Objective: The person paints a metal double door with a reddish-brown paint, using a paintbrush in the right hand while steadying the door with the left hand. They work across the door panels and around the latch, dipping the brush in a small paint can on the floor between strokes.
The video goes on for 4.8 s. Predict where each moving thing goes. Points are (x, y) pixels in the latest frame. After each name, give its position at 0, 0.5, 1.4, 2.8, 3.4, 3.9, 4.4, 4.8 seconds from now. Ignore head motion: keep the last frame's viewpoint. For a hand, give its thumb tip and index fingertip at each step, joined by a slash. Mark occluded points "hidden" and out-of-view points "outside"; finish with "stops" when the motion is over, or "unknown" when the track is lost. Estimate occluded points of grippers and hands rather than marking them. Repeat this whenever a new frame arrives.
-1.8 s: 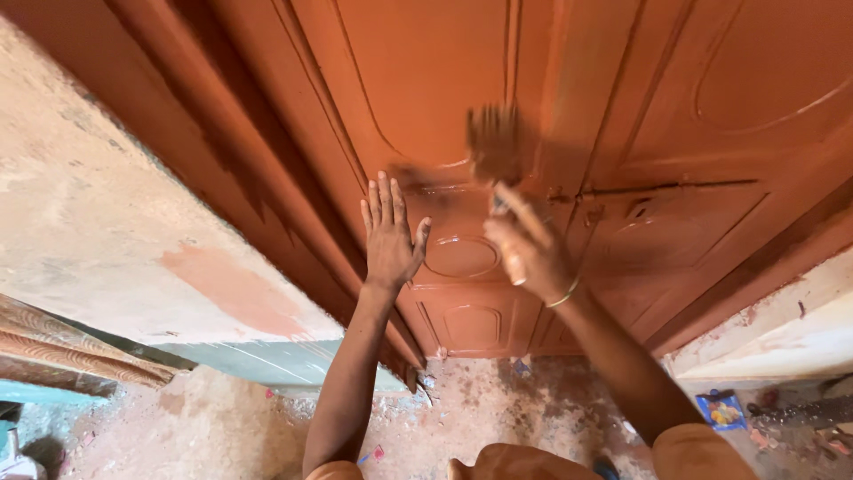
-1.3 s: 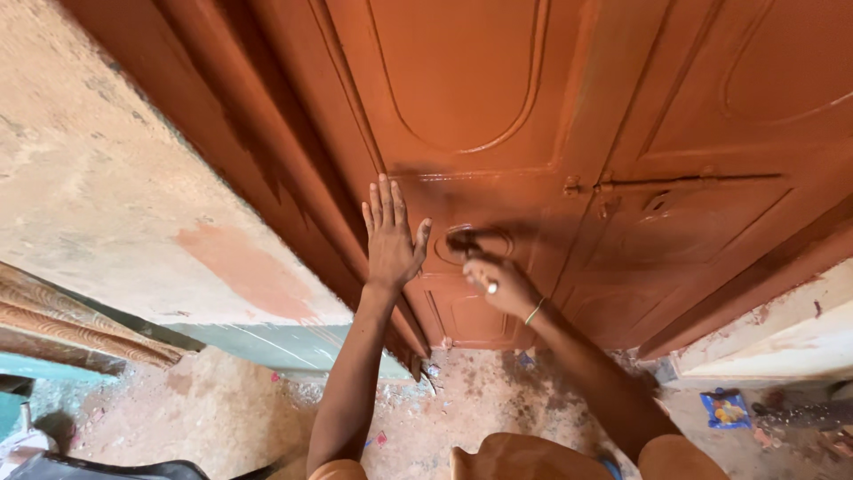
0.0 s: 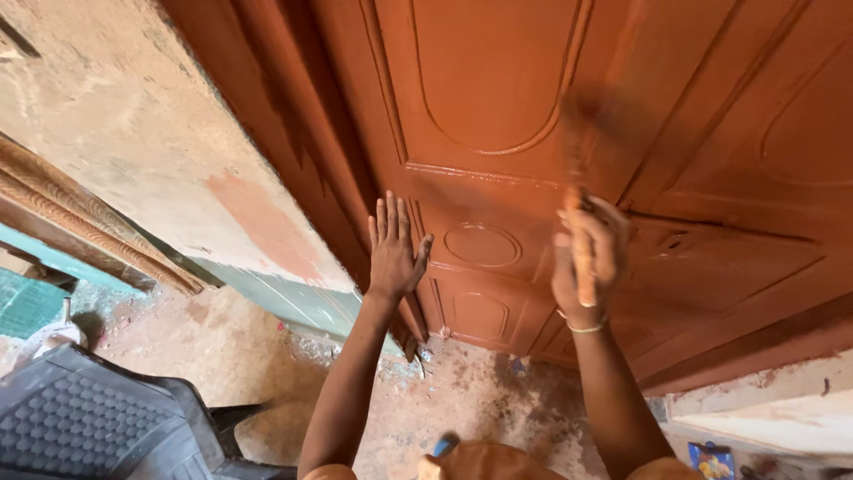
wide paintbrush with orange handle: (577, 200) (571, 248) (579, 282) (523, 299) (703, 317) (652, 317) (634, 243) (685, 224)
left hand: (428, 234)/(397, 198) (418, 231)/(394, 191) (432, 230)/(415, 185) (522, 242)/(505, 194) (516, 254)/(493, 211) (526, 261)/(508, 217) (479, 243)/(455, 202) (482, 196)/(462, 143)
right hand: (562, 229)/(574, 214) (551, 259)/(553, 254) (559, 284)/(561, 279) (518, 292)/(514, 289) (715, 324)/(722, 322) (666, 329)/(681, 319) (611, 299)/(618, 286) (671, 248)/(678, 239)

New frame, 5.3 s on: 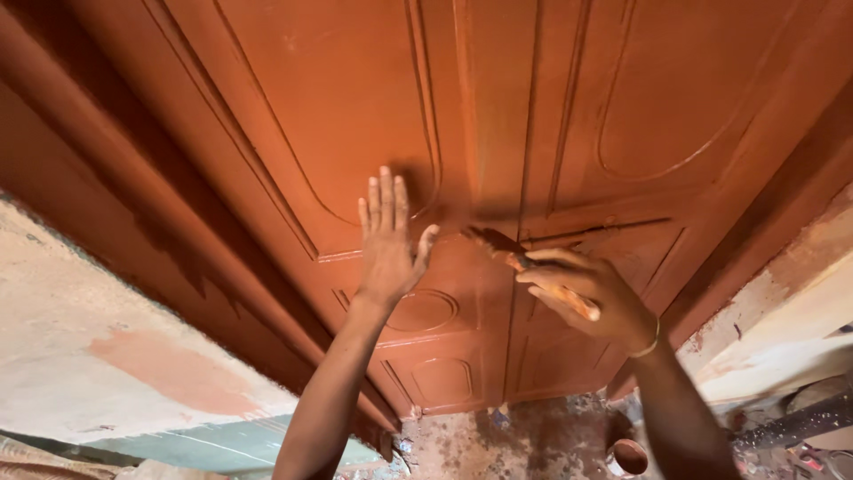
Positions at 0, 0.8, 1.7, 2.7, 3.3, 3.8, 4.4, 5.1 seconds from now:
wide paintbrush with orange handle: (526, 268) (529, 163) outside (698, 30) (624, 117) (543, 138) (611, 213) (434, 305)
left hand: (433, 226)/(394, 176) (451, 194)/(405, 144) (447, 187)/(404, 135) (498, 188)/(458, 135) (491, 203)/(454, 150) (466, 211)/(429, 160) (403, 214)/(359, 165) (406, 236)/(365, 189)
right hand: (535, 291)/(524, 274) (534, 210)/(523, 180) (581, 61)/(567, 33) (673, 63)/(676, 53) (629, 148)/(624, 139) (542, 190)/(539, 176) (620, 226)/(617, 222) (436, 325)/(436, 314)

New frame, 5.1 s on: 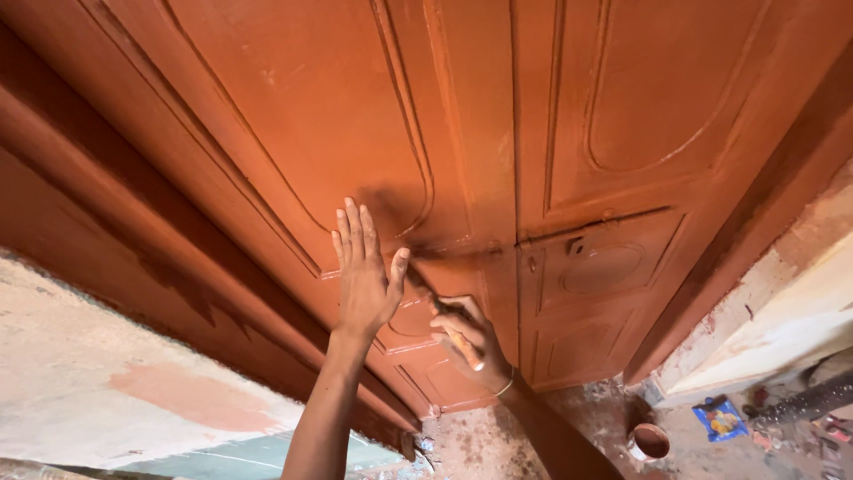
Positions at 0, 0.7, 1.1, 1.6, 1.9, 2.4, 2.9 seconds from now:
wide paintbrush with orange handle: (440, 312) (574, 235) (480, 227) (643, 156) (431, 213) (669, 32) (508, 186)
left hand: (405, 249)/(361, 206) (430, 229)/(388, 182) (400, 228)/(348, 183) (427, 209)/(380, 165) (407, 216)/(357, 175) (416, 183)/(364, 134) (446, 197)/(403, 147)
right hand: (444, 332)/(443, 321) (556, 244)/(556, 243) (485, 254)/(486, 256) (618, 170)/(617, 171) (437, 235)/(439, 221) (652, 56)/(657, 43) (515, 229)/(503, 202)

